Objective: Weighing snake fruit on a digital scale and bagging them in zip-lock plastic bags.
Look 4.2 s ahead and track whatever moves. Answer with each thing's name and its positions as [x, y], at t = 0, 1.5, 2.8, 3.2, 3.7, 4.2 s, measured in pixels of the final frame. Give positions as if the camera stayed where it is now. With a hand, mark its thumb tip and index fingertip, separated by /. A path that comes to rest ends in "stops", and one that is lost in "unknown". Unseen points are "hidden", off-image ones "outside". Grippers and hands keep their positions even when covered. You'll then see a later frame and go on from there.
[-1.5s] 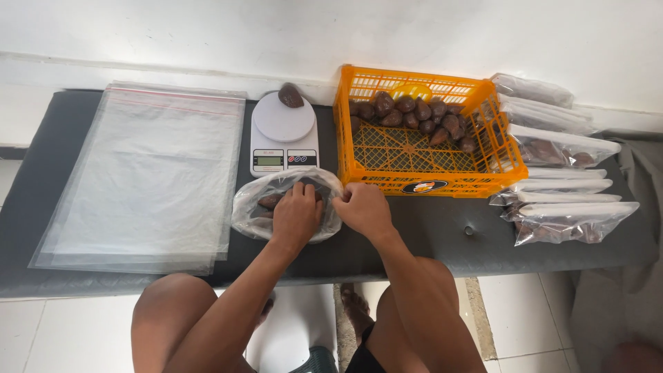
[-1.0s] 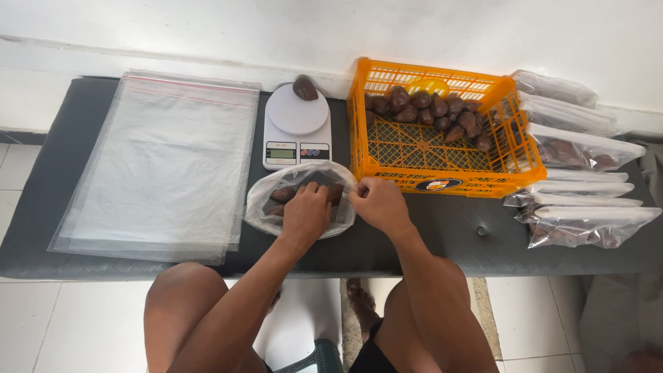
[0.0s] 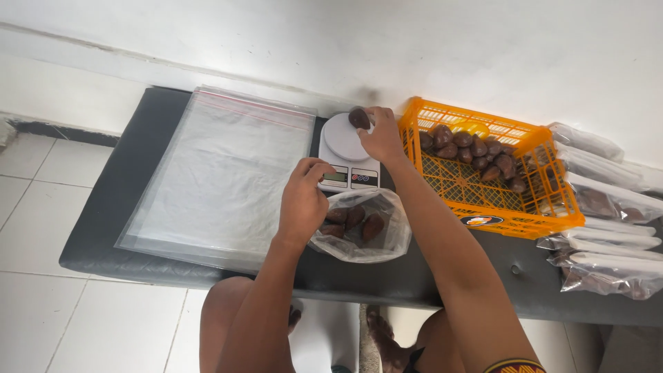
brown snake fruit: [359, 118] [438, 215] [413, 212] [411, 213] [379, 233] [353, 236]
left hand: [312, 183]/[332, 173] [270, 264]/[260, 218] [273, 249]/[277, 229] [263, 241]/[270, 234] [262, 236]/[275, 223] [336, 252]/[341, 239]
right hand: [360, 130]/[366, 111] [432, 219]/[443, 203] [411, 216]/[419, 199] [407, 218]/[415, 201] [375, 244]/[372, 218] [351, 248]/[351, 228]

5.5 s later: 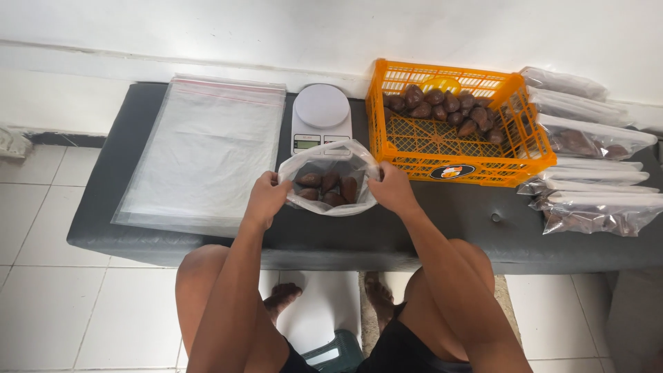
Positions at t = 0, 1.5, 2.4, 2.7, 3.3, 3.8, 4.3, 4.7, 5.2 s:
clear zip-lock bag with snake fruit: [329, 180] [346, 172] [333, 183] [331, 185] [330, 187] [335, 178] [347, 182] [341, 188] [329, 183]
left hand: [290, 185]/[286, 181] [282, 165]/[304, 170] [263, 167]/[267, 159] [260, 171]/[264, 166] [264, 167]/[266, 166] [270, 170]/[277, 157] [279, 180]/[295, 165] [283, 179]/[281, 172] [254, 171]/[254, 167]
right hand: [372, 181]/[374, 179] [403, 162]/[389, 158] [394, 171]/[390, 166] [401, 175]/[400, 165] [395, 190]/[391, 181] [407, 165]/[409, 163] [422, 163]/[407, 155] [411, 169]/[410, 159] [409, 164]/[406, 157]

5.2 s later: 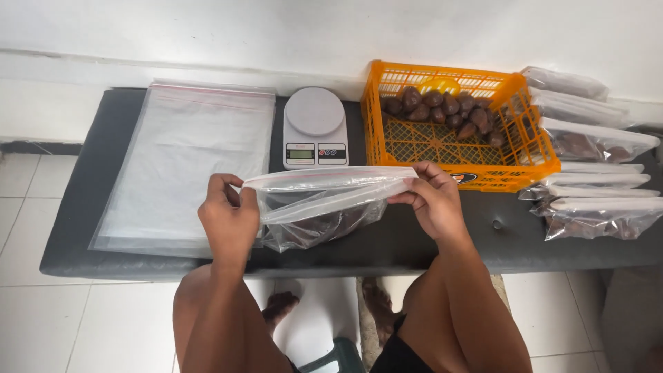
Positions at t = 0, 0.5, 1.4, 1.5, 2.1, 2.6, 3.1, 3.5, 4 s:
clear zip-lock bag with snake fruit: [324, 205] [339, 194] [326, 208] [328, 209] [331, 195] [327, 197] [326, 199] [326, 197] [348, 205]
left hand: [243, 196]/[243, 191] [249, 208]/[265, 184] [252, 193]/[255, 185] [254, 192]/[256, 182] [265, 191]/[253, 196] [259, 190]/[251, 195] [261, 189]/[254, 191] [239, 195]/[255, 180] [277, 224]/[291, 208]
right hand: [409, 183]/[406, 175] [427, 178]/[419, 171] [424, 183]/[418, 169] [419, 183]/[414, 171] [419, 178]/[410, 171] [418, 178]/[406, 172] [420, 179]/[406, 175] [430, 177]/[410, 175] [419, 190]/[410, 190]

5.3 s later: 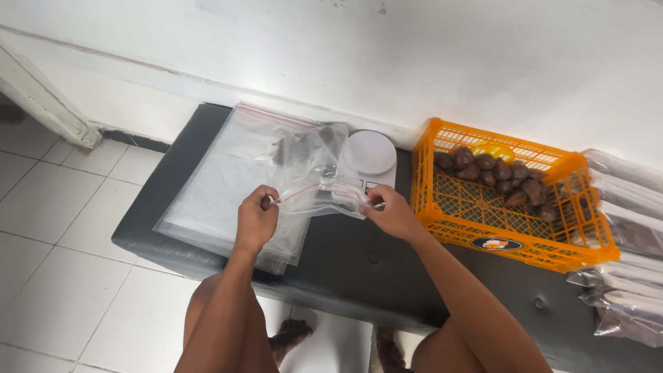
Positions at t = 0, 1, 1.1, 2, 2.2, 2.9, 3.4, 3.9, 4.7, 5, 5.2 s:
clear zip-lock bag with snake fruit: [316, 174] [333, 183] [336, 183] [333, 183] [341, 176] [337, 180] [341, 183] [343, 191] [342, 182] [347, 182] [349, 184]
left hand: [270, 209]/[276, 203] [301, 205]/[297, 197] [296, 205]/[290, 201] [279, 201]/[276, 198] [271, 199]/[272, 194] [268, 197]/[264, 193] [289, 207]/[287, 199] [309, 228]/[308, 218] [279, 211]/[270, 210] [273, 214]/[274, 216] [287, 217]/[279, 216]
right hand: [362, 207]/[370, 201] [372, 199]/[373, 192] [382, 196]/[382, 190] [401, 196]/[401, 190] [419, 192]/[416, 186] [395, 209]/[397, 200] [400, 203]/[405, 201] [395, 209]/[393, 202] [426, 194]/[424, 189] [432, 191]/[431, 187] [431, 189]/[430, 186]

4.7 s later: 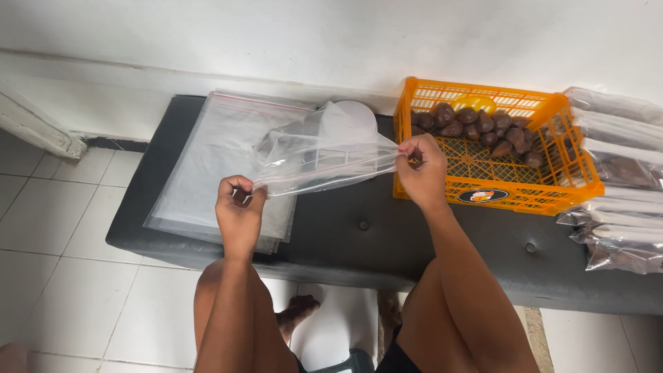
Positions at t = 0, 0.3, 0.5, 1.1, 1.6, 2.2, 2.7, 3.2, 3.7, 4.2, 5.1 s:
clear zip-lock bag with snake fruit: [319, 153] [324, 153] [326, 155] [324, 156] [325, 156] [331, 171] [331, 174] [337, 175] [336, 174] [340, 181] [344, 177]
left hand: [261, 190]/[251, 190] [257, 194]/[256, 196] [269, 195]/[261, 195] [261, 197]/[260, 195] [269, 196]/[262, 189] [300, 248]/[304, 234] [387, 169]/[395, 170] [402, 167]/[402, 170] [402, 170]/[402, 172] [304, 230]/[296, 223] [342, 260]/[339, 257]
right hand: [405, 155]/[402, 149] [411, 150]/[409, 146] [409, 149]/[408, 145] [400, 159]/[403, 153] [407, 158]/[407, 154] [425, 159]/[419, 153] [420, 176]/[413, 171] [426, 188]/[419, 186] [419, 191]/[421, 179] [422, 182]/[427, 176] [341, 259]/[349, 264]

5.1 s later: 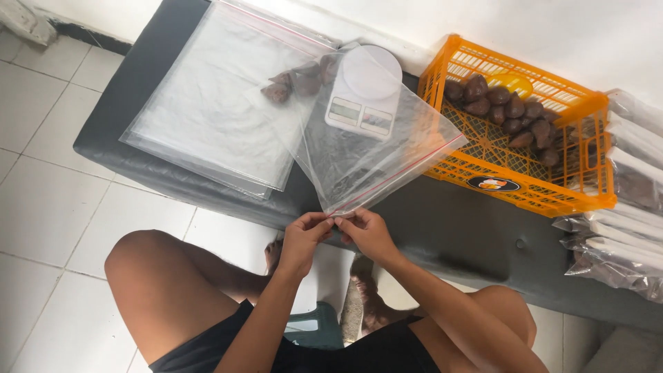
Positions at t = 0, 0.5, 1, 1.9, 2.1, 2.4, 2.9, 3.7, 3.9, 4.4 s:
clear zip-lock bag with snake fruit: [354, 133] [357, 134] [356, 138] [357, 138] [355, 137] [355, 139] [356, 136] [304, 64] [282, 31] [265, 95]
left hand: [334, 221]/[331, 216] [326, 202]/[329, 202] [324, 202]/[324, 204] [284, 133]/[295, 135] [282, 133]/[295, 133] [346, 210]/[349, 206] [325, 214]/[334, 213] outside outside [198, 142]/[208, 149]
right hand: [334, 219]/[340, 226] [340, 222]/[341, 228] [342, 229]/[343, 236] [355, 220]/[350, 233] [365, 209]/[356, 226] [430, 157]/[416, 177] [456, 139]/[449, 143] outside outside [365, 135]/[360, 137]

